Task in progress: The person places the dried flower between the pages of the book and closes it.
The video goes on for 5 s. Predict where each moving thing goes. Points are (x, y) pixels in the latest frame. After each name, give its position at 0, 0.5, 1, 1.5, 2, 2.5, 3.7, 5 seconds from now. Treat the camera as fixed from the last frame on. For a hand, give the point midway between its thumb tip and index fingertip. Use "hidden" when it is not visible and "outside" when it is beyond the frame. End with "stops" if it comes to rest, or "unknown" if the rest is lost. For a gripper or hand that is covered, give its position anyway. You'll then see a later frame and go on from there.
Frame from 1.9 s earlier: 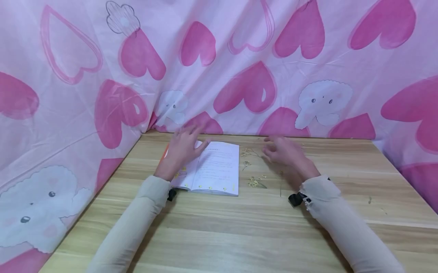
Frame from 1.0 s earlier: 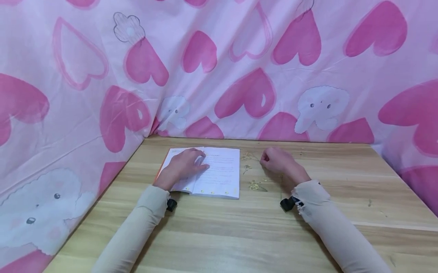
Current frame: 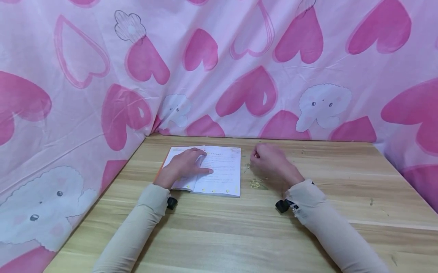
thin dried flower sprig: (238, 152) (221, 155) (215, 159) (215, 160) (216, 161) hidden hidden hidden
left hand: (209, 163) (209, 163) (209, 163) (209, 163) (209, 163) (228, 169) (240, 169) (210, 139)
right hand: (256, 161) (237, 164) (230, 167) (229, 167) (236, 156) (236, 157) (241, 154) (238, 157)

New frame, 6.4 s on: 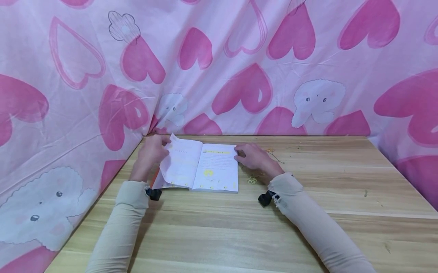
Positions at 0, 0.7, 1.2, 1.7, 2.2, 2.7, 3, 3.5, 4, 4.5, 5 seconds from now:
small dried flower sprig: hidden hidden hidden (243, 164) (243, 164) (244, 160) (244, 159) (244, 161) (244, 161) (241, 156) (232, 152)
left hand: (167, 147) (176, 158) (191, 157) (196, 158) (197, 157) (197, 157) (197, 157) (197, 157) (198, 157) (204, 161) (203, 160)
right hand: (234, 154) (234, 153) (234, 153) (243, 151) (245, 166) (249, 166) (252, 166) (254, 165) (254, 164) (252, 158) (242, 157)

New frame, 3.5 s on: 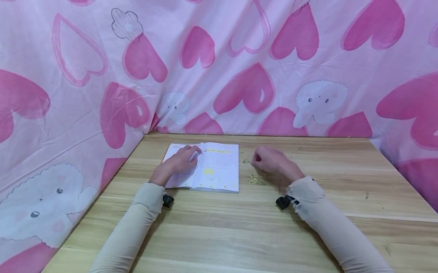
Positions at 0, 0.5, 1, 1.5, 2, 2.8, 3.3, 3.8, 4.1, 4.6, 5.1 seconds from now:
small dried flower sprig: (246, 161) (245, 161) (242, 156) (233, 152) (220, 154) (217, 158) stops
left hand: (199, 156) (199, 156) (205, 161) (204, 159) (205, 159) (205, 159) (204, 158) (204, 158) (204, 158) (227, 171) (237, 180)
right hand: (255, 166) (256, 164) (253, 158) (244, 157) (228, 159) (224, 162) (234, 154) stops

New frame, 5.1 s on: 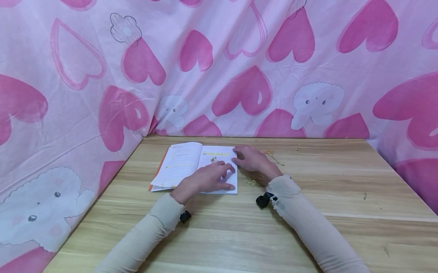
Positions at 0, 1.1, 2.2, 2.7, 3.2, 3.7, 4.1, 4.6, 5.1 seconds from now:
left hand: (235, 181) (227, 169) (214, 150) (204, 140) (194, 137) (181, 146) (175, 156) (180, 164) (193, 160)

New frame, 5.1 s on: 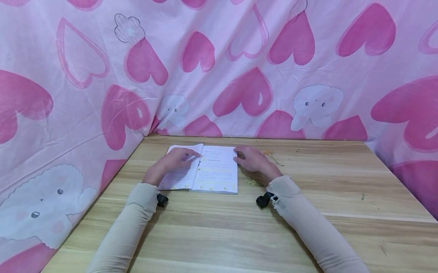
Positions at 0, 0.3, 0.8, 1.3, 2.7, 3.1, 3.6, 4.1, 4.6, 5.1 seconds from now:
orange dried flower sprig: (272, 157) (272, 157) (272, 157) hidden (266, 156) (261, 153) (249, 149) (232, 151) (219, 154) (214, 158)
right hand: (234, 155) (234, 155) (236, 154) (252, 151) (282, 164) (277, 162) (263, 159) (248, 162) (233, 163) (228, 165)

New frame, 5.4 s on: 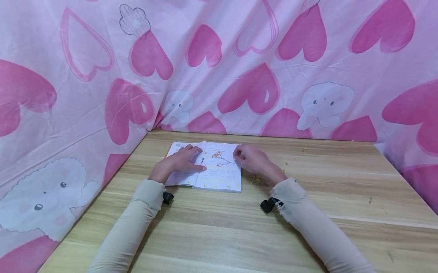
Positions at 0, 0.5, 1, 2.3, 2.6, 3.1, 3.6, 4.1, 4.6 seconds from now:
left hand: (203, 160) (204, 160) (226, 169) (239, 175) (235, 167) (225, 156) (217, 142) (200, 137) (186, 134)

